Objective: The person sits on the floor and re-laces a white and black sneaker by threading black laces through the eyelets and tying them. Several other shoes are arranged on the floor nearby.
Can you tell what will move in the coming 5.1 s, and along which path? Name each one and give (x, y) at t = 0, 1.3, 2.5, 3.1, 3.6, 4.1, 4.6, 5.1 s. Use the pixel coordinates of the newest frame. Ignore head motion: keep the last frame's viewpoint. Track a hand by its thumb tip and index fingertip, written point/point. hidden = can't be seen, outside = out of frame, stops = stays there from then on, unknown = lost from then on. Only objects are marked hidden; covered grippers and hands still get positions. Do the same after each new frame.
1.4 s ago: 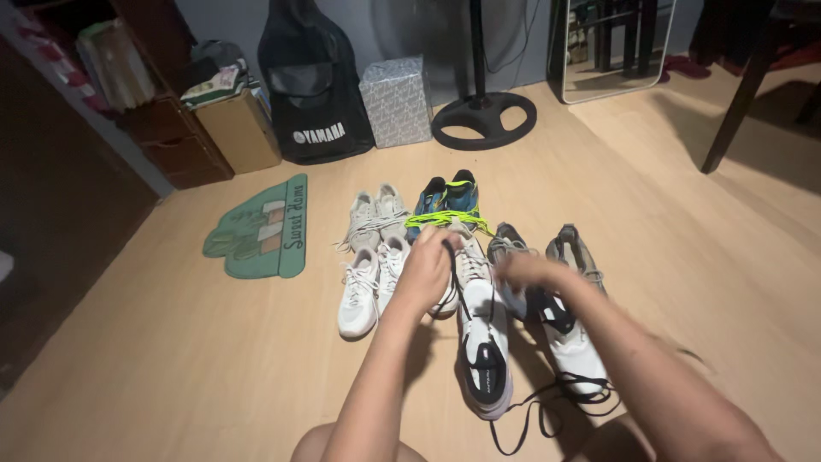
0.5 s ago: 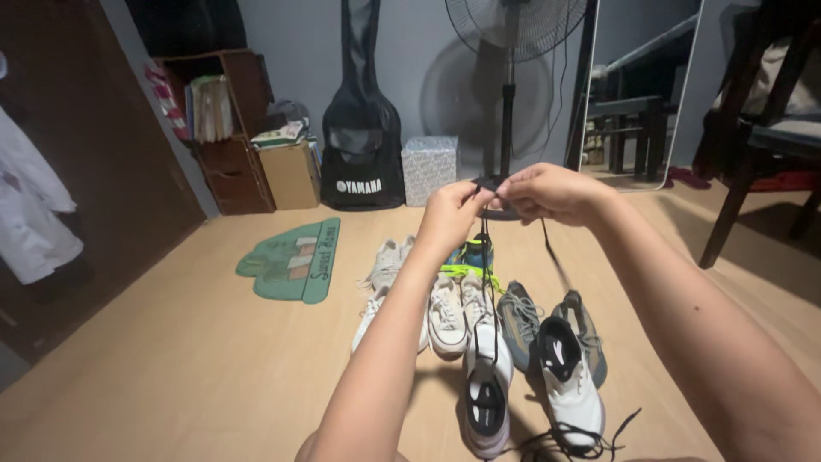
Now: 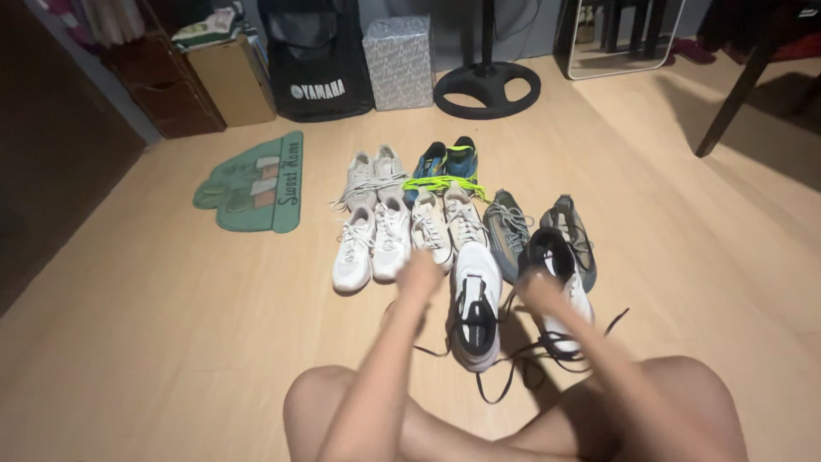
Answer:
white and black sneaker: (476, 305) (483, 293) (472, 301) (473, 288) (503, 257) (500, 243) (493, 247) (478, 264)
black shoelace: (503, 305) (492, 285) (467, 277) (462, 267) (503, 241) (502, 218) (496, 222) (477, 240)
left hand: (441, 266)/(429, 259) (482, 283)/(456, 276) (470, 278)/(455, 277) (453, 276)/(456, 264) (479, 241)/(486, 235) (469, 237)/(471, 220) (466, 249)/(477, 234) (463, 256)/(447, 241)
right hand: (508, 293)/(517, 283) (493, 302)/(522, 282) (472, 277)/(468, 272) (478, 262)/(480, 256) (503, 228)/(515, 233) (501, 260)/(530, 233) (531, 243)/(535, 230) (505, 261)/(506, 251)

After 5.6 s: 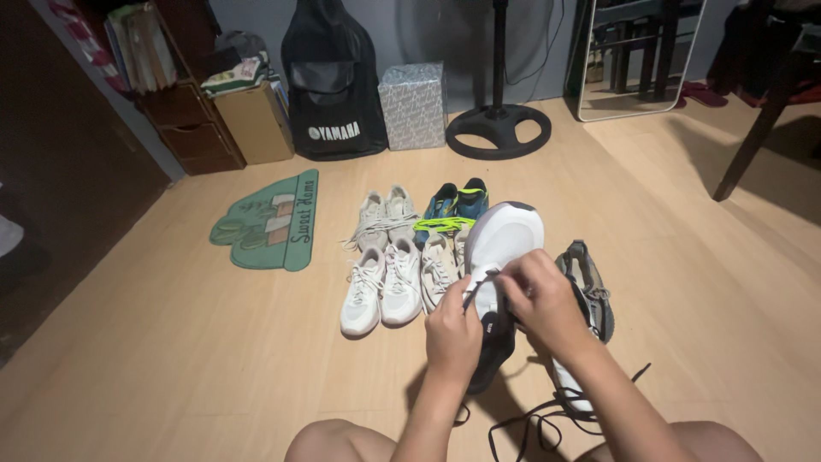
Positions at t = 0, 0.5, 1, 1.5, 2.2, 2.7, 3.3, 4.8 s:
white and black sneaker: (493, 295) (501, 288) (492, 287) (492, 285) (494, 282) (499, 278) (504, 284) (474, 256)
black shoelace: (480, 282) (491, 261) (489, 255) (487, 258) (497, 245) (498, 241) (500, 241) (476, 241)
left hand: (469, 296)/(467, 277) (475, 287)/(471, 270) (455, 279)/(458, 266) (462, 296)/(475, 283) (484, 249)/(480, 246) (481, 245)/(477, 239) (488, 247)/(480, 243) (478, 284)/(427, 234)
right hand: (501, 280)/(509, 272) (512, 275)/(516, 264) (497, 308)/(520, 288) (521, 286)/(529, 274) (530, 275)/(538, 263) (536, 273)/(543, 260) (541, 274)/(547, 260) (476, 283)/(478, 273)

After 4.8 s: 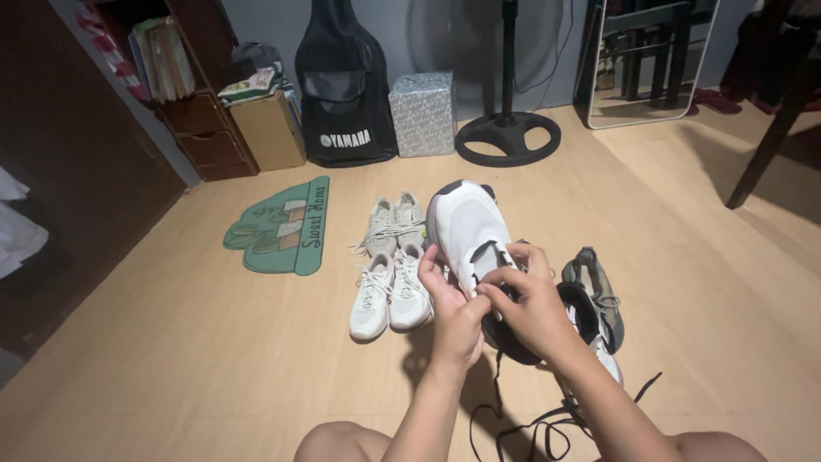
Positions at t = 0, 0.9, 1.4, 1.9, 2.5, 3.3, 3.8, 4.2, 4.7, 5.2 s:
white and black sneaker: (482, 266) (496, 274) (503, 275) (503, 280) (506, 284) (488, 304) (488, 322) (485, 311) (484, 327) (480, 349)
black shoelace: (485, 252) (484, 252) (495, 247) (494, 250) (491, 259) (485, 272) (487, 298) (485, 310) (496, 300) (491, 304)
left hand: (486, 294)/(436, 243) (487, 259)/(470, 241) (482, 255)/(477, 246) (487, 249)/(481, 247) (477, 271)/(471, 264) (475, 285)/(462, 280) (469, 336)/(469, 322) (487, 350)/(490, 340) (480, 304)/(481, 311) (510, 254)/(506, 266)
right hand: (484, 293)/(486, 283) (534, 275)/(536, 256) (541, 274)/(546, 258) (543, 281)/(546, 266) (542, 283)/(546, 269) (517, 294)/(517, 281) (498, 322)/(506, 322) (493, 318)/(496, 316) (515, 283)/(509, 299) (498, 241)/(484, 250)

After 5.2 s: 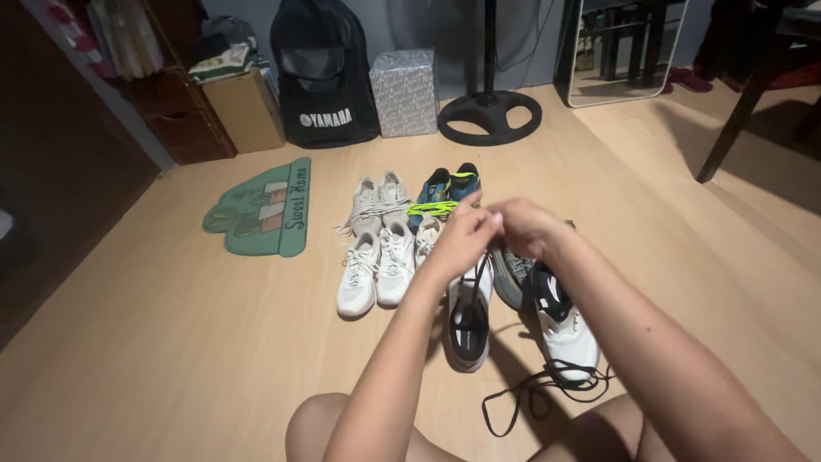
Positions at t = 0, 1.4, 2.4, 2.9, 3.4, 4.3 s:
white and black sneaker: (468, 312) (471, 285) (494, 215) (487, 196) (492, 206) (489, 223)
black shoelace: (477, 269) (469, 275) (507, 204) (515, 179) (514, 179) (496, 212)
left hand: (495, 220)/(492, 232) (472, 309)/(476, 313) (491, 259)/(498, 227) (486, 222)/(499, 218) (474, 207)/(497, 196) (475, 238)/(484, 223)
right hand: (483, 208)/(470, 218) (486, 299)/(490, 295) (522, 215)/(531, 204) (530, 196)/(533, 182) (531, 192)/(538, 197) (505, 220)/(510, 214)

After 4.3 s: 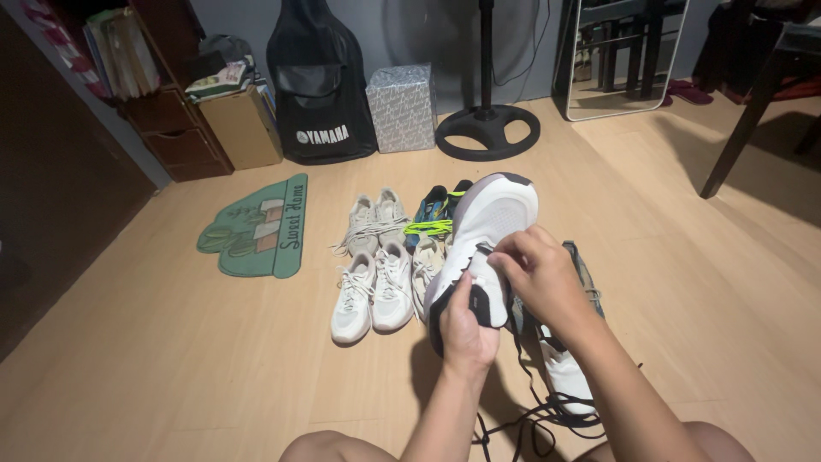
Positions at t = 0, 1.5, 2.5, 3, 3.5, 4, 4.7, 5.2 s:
white and black sneaker: (480, 261) (478, 269) (462, 267) (474, 269) (473, 275) (468, 304) (471, 301) (468, 308)
black shoelace: (486, 250) (496, 251) (517, 344) (516, 350) (471, 264) (467, 288) (472, 294) (484, 302)
left hand: (466, 275)/(475, 258) (469, 276)/(483, 260) (471, 277)/(479, 267) (458, 271)/(473, 257) (455, 289)/(471, 276) (457, 315)/(466, 321) (462, 340)/(462, 338) (460, 337)/(457, 342)
right hand: (496, 259)/(501, 253) (506, 254)/(509, 244) (499, 244)/(497, 250) (485, 251)/(495, 247) (485, 303)/(498, 293) (478, 316)/(494, 315) (485, 339)/(480, 331) (497, 305)/(495, 317)

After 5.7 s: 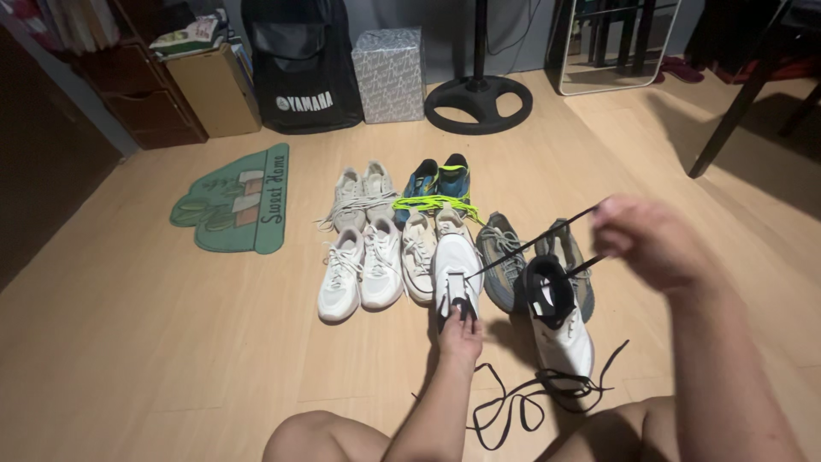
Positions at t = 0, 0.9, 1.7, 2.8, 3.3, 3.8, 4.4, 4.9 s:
white and black sneaker: (457, 285) (477, 287) (491, 308) (477, 352) (484, 304) (497, 289) (527, 314) (536, 312)
black shoelace: (539, 239) (676, 362) (556, 293) (476, 329) (482, 281) (512, 278) (511, 287) (515, 296)
left hand: (452, 305)/(459, 307) (460, 292)/(465, 284) (475, 312)/(469, 295) (464, 341)/(452, 331) (449, 308)/(449, 302) (458, 296)/(458, 290) (482, 305)/(483, 300) (491, 307)/(492, 297)
right hand: (606, 207)/(597, 229) (802, 244)/(770, 201) (579, 300)/(577, 301) (484, 336)/(487, 330) (499, 297)/(497, 295) (557, 326)/(541, 297) (529, 278)/(528, 275) (542, 299)/(531, 277)

